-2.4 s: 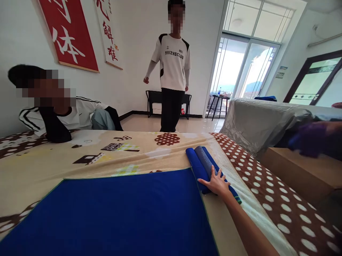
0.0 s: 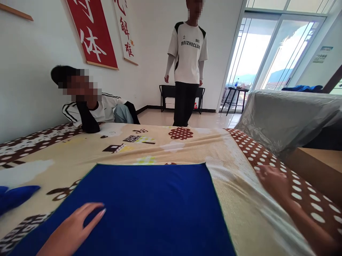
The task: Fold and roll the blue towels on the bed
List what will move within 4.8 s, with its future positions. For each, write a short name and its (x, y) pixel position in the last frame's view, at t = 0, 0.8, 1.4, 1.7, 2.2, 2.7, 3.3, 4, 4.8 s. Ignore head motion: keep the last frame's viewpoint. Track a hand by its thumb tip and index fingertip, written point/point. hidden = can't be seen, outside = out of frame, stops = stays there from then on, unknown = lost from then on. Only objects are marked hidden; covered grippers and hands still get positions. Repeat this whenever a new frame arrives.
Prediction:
blue towel with green trim: (147, 206) (149, 199) (173, 193) (173, 195) (172, 201) (170, 209) stops

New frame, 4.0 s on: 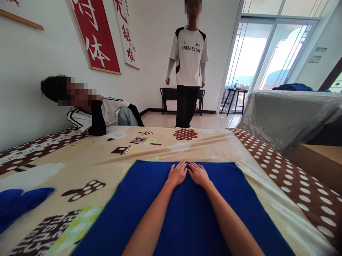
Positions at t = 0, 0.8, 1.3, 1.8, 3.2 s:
left hand: (187, 171)/(186, 164) (130, 219)/(132, 199) (177, 236)/(184, 215) unknown
right hand: (188, 171)/(190, 164) (257, 219)/(252, 200) (195, 242)/(191, 214) (243, 233)/(240, 212) (227, 183)/(230, 172)

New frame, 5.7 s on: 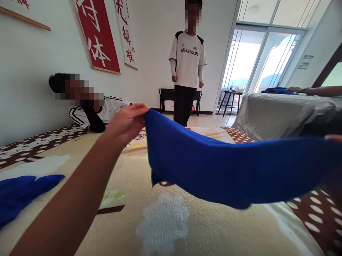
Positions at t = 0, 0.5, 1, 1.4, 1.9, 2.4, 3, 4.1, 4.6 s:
blue towel with green trim: (230, 169) (191, 148) (189, 180) (189, 187) (191, 198) (191, 201) stops
left hand: (148, 108)/(148, 108) (142, 115)/(142, 116) (144, 204)/(143, 199) (141, 209)/(139, 206) (130, 240)/(130, 230) unknown

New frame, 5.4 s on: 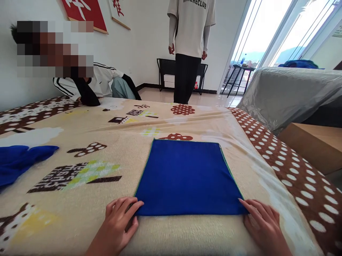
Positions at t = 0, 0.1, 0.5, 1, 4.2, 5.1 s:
left hand: (133, 214)/(143, 205) (131, 212)/(141, 205) (124, 211)/(136, 206) (133, 198)/(137, 194) (126, 199)/(135, 192) (183, 197)/(189, 182)
right hand: (247, 214)/(240, 203) (248, 212)/(241, 202) (250, 209)/(244, 204) (240, 198)/(241, 190) (244, 197)/(241, 194) (191, 201)/(188, 181)

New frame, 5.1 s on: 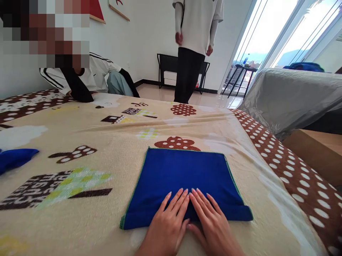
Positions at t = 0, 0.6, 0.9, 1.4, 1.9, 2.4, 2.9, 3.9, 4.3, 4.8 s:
left hand: (184, 218)/(192, 199) (121, 229)/(131, 214) (149, 218)/(165, 200) unknown
right hand: (193, 222)/(190, 198) (250, 223)/(244, 206) (224, 211)/(221, 191) (244, 223)/(240, 201) (244, 222)/(234, 206) (235, 193)/(235, 189) (218, 210)/(212, 190) (244, 203)/(237, 195) (227, 207)/(223, 195) (224, 215)/(220, 196)

